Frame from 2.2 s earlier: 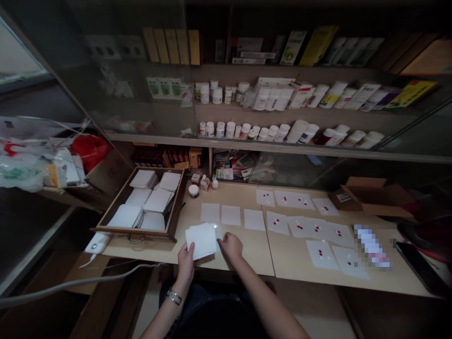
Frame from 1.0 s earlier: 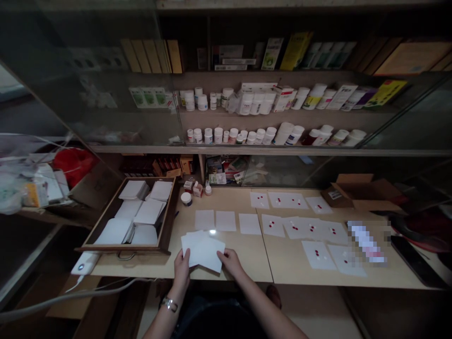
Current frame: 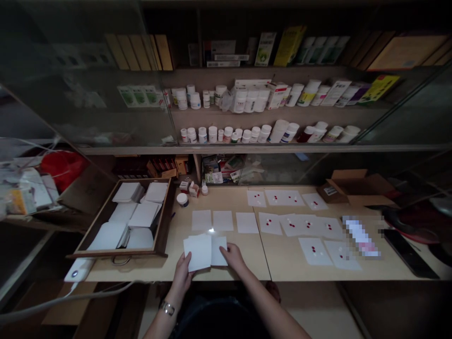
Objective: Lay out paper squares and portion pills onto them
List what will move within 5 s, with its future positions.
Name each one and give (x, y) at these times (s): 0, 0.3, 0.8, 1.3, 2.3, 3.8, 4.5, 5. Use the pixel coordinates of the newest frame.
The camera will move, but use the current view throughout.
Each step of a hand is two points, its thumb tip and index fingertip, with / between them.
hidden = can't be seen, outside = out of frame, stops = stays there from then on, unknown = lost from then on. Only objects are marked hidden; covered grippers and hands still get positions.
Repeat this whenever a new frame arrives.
stack of white paper squares: (198, 252) (196, 249) (196, 247) (199, 247) (207, 245) (181, 222) (145, 208) (150, 211)
white paper square: (219, 250) (225, 245) (229, 245) (227, 249) stops
white paper square: hidden hidden hidden hidden (243, 248) (252, 252) stops
left hand: (193, 251)/(193, 249) (190, 248)/(191, 246) (191, 246)/(192, 244) (194, 246)/(195, 242) (202, 244)/(203, 243) (172, 227)/(162, 214) (138, 217)/(138, 210) (143, 209)/(139, 203)
right hand: (222, 247)/(222, 254) (233, 242)/(233, 245) (214, 268)/(212, 256) (211, 263)/(209, 251) (248, 247)/(251, 248) (187, 220)/(186, 225) (147, 210)/(150, 204) (169, 197)/(168, 194)

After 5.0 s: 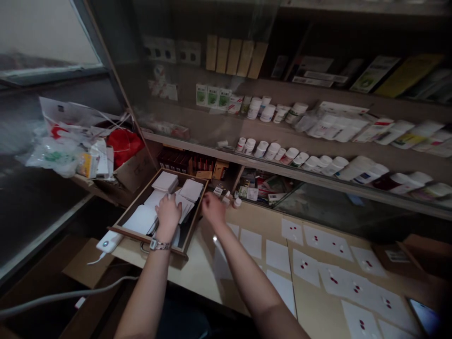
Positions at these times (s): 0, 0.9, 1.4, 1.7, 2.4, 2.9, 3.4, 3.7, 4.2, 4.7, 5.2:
small white pill bottle: (237, 202) (238, 201) (242, 239) (239, 269) (235, 287) (236, 264) (234, 240) (236, 251) (238, 247) (235, 246) (233, 239)
white bottle cap: (238, 200) (241, 221) (244, 237) (241, 268) (237, 286) (239, 266) (237, 242) (239, 254) (241, 249) (246, 252) (254, 218)
left hand: (180, 203)/(176, 196) (230, 233)/(233, 227) (238, 246)/(238, 238) (234, 273)/(239, 266) (235, 294)/(235, 295) (237, 266)/(234, 261) (234, 242)/(235, 236) (235, 251)/(238, 245) (233, 249)/(237, 243) (232, 249)/(238, 243) (230, 243)/(234, 237)
right hand: (206, 200)/(205, 196) (237, 204)/(239, 198) (240, 240)/(245, 238) (236, 269)/(242, 270) (232, 287)/(238, 289) (237, 264)/(240, 259) (236, 243)/(237, 234) (240, 252)/(238, 245) (239, 251)/(240, 237) (249, 254)/(243, 248) (254, 221)/(254, 216)

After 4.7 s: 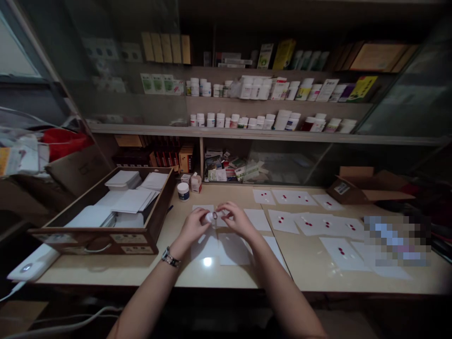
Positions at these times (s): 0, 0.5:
white bottle cap: (220, 214) (226, 193)
right hand: (224, 217)/(216, 213) (227, 196)/(226, 192)

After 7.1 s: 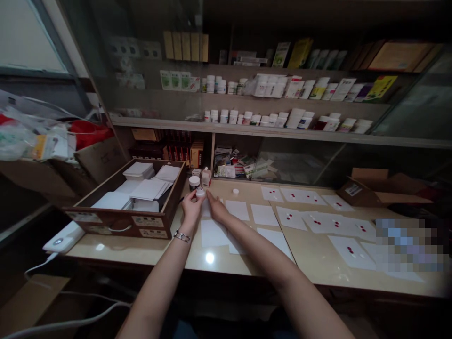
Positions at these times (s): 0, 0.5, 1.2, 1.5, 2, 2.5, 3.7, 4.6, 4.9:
small white pill bottle: (200, 194) (201, 194) (225, 208) (229, 211) (229, 212) (228, 210) (218, 204) (230, 213) (234, 216)
pair of red pills: hidden hidden hidden hidden (235, 218) (236, 217) hidden (234, 206) (234, 206)
left hand: (203, 196)/(199, 190) (204, 197)/(200, 190) (221, 212)/(228, 209) (227, 216)/(232, 213) (228, 216)/(233, 213) (224, 214)/(231, 210) (214, 211)/(222, 204) (235, 223)/(241, 221) (232, 220)/(238, 217)
right hand: (210, 208)/(206, 190) (216, 202)/(209, 193) (232, 206)/(231, 206) (233, 207)/(235, 207) (233, 210)/(236, 207) (231, 213)/(232, 208) (231, 208)/(225, 199) (235, 214)/(236, 209) (236, 215)/(237, 209)

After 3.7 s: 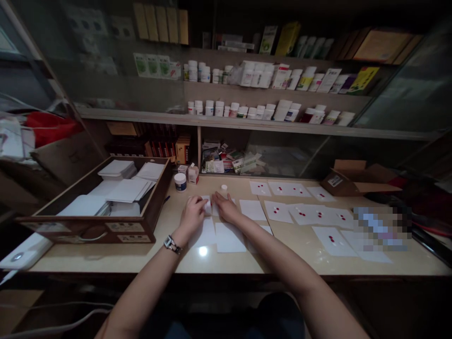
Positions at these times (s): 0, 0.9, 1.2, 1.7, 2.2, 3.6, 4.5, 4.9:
small white pill bottle: (206, 202) (218, 211) (222, 214) (218, 211) (216, 207) stops
pair of red pills: hidden hidden (227, 219) (224, 213) (220, 210) hidden hidden hidden
left hand: (201, 210)/(210, 202) (222, 221)/(229, 218) (220, 218)/(226, 215) (213, 214)/(222, 208) (213, 214)/(221, 208) (211, 212)/(216, 202) stops
right hand: (219, 206)/(213, 197) (224, 211)/(224, 206) (225, 212)/(225, 206) (221, 207)/(224, 204) (221, 203)/(224, 202) (215, 205)/(213, 199) (248, 210)/(240, 193) (246, 211)/(237, 198)

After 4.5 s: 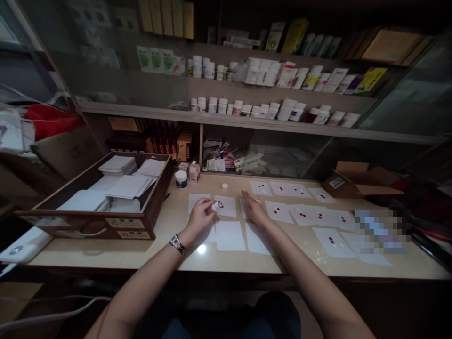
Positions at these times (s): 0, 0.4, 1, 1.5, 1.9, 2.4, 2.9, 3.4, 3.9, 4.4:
small white pill bottle: (215, 206) (215, 206) (209, 201) (204, 207) (184, 221) (199, 226) (206, 228) (205, 225) (203, 225) (193, 221)
left hand: (212, 212)/(217, 202) (211, 212)/(217, 202) (207, 207)/(211, 197) (200, 213)/(206, 204) (183, 227)/(186, 215) (196, 233)/(201, 221) (198, 232)/(208, 222) (204, 229)/(207, 226) (196, 229)/(205, 223) (190, 226)/(194, 215)
right hand: (248, 209)/(240, 192) (246, 210)/(237, 197) (260, 207)/(252, 203) (251, 217)/(244, 215) (199, 253)/(198, 249) (228, 250)/(225, 240) (240, 232)/(235, 224) (206, 218)/(202, 219) (207, 218)/(204, 223) (206, 217)/(204, 211)

